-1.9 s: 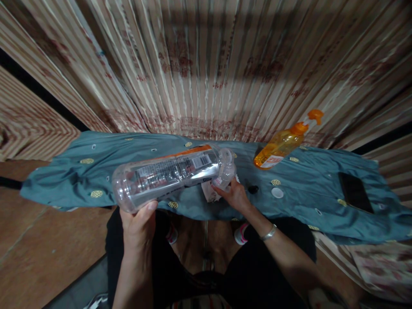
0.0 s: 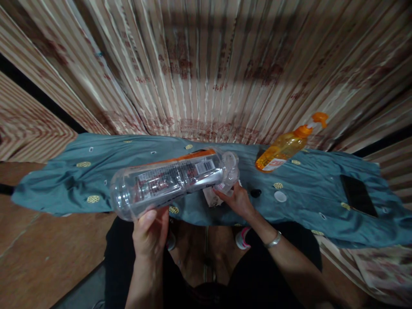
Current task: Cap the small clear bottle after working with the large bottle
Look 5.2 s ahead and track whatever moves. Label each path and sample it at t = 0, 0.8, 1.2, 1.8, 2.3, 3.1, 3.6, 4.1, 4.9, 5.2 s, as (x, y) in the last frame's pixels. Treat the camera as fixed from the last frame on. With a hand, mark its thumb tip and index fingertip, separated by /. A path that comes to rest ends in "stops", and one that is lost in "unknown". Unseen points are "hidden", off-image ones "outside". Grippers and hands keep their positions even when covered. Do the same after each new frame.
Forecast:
large clear plastic bottle with orange and silver label: (168, 181) (171, 180) (169, 178) (170, 172) (170, 169) (172, 166) (174, 163) (171, 166) (168, 170) (166, 170)
left hand: (156, 207)/(152, 198) (158, 203)/(157, 193) (166, 199)/(158, 199) (166, 192)/(159, 190) (164, 186)/(159, 176) (165, 182)/(159, 169) (165, 177)/(162, 164) (163, 180)/(161, 170) (166, 187)/(161, 184) (167, 187)/(161, 187)

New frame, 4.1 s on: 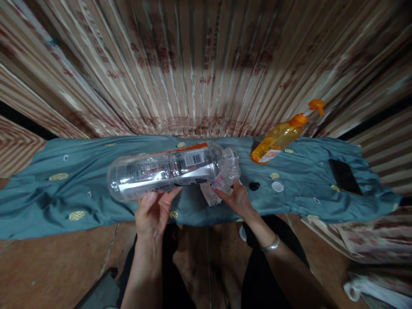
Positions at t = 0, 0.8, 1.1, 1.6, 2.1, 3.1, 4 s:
large clear plastic bottle with orange and silver label: (165, 171) (162, 176) (159, 177) (156, 177) (156, 180) stops
left hand: (157, 190)/(153, 177) (162, 197)/(155, 193) (163, 197)/(156, 196) (159, 197)/(152, 190) (161, 199)/(153, 187) (163, 199)/(154, 205) (163, 199)/(154, 203)

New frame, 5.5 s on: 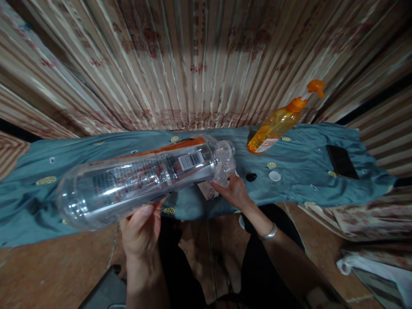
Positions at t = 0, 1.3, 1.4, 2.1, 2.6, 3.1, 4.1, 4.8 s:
left hand: (153, 200)/(138, 179) (154, 199)/(144, 192) (153, 200)/(145, 190) (154, 199)/(143, 183) (154, 199)/(140, 181) (156, 199)/(139, 176) (156, 200)/(144, 185) (156, 199)/(147, 183)

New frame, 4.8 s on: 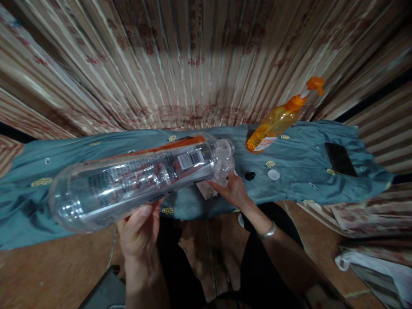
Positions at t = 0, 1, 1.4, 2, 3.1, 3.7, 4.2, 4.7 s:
left hand: (152, 200)/(143, 184) (154, 198)/(139, 182) (153, 193)/(127, 165) (155, 191)/(131, 166) (153, 194)/(127, 166) (152, 195)/(125, 164) (153, 195)/(125, 163) (154, 192)/(128, 163)

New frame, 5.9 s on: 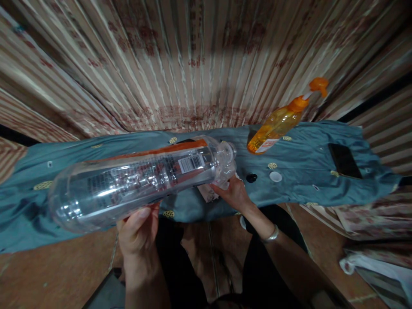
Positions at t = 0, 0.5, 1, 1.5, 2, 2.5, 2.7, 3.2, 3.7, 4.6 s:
large clear plastic bottle with orange and silver label: (136, 184) (136, 183) (137, 183) (140, 183) (144, 183) stops
left hand: (151, 204)/(129, 170) (151, 202)/(131, 171) (151, 204)/(127, 169) (152, 203)/(125, 170) (151, 203)/(128, 173) (155, 203)/(136, 175) (154, 205)/(136, 176) (151, 204)/(136, 178) (152, 203)/(136, 171) (148, 202)/(132, 174)

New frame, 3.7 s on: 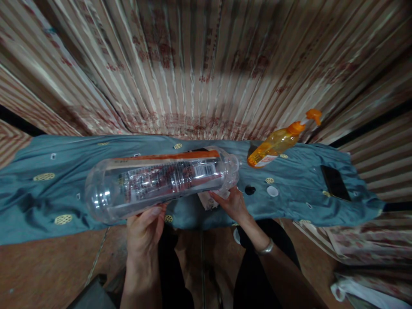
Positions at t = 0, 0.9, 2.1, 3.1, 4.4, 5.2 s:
left hand: (165, 202)/(149, 171) (162, 201)/(146, 173) (173, 198)/(156, 179) (176, 199)/(158, 181) (176, 198)/(158, 178) (177, 197)/(159, 176)

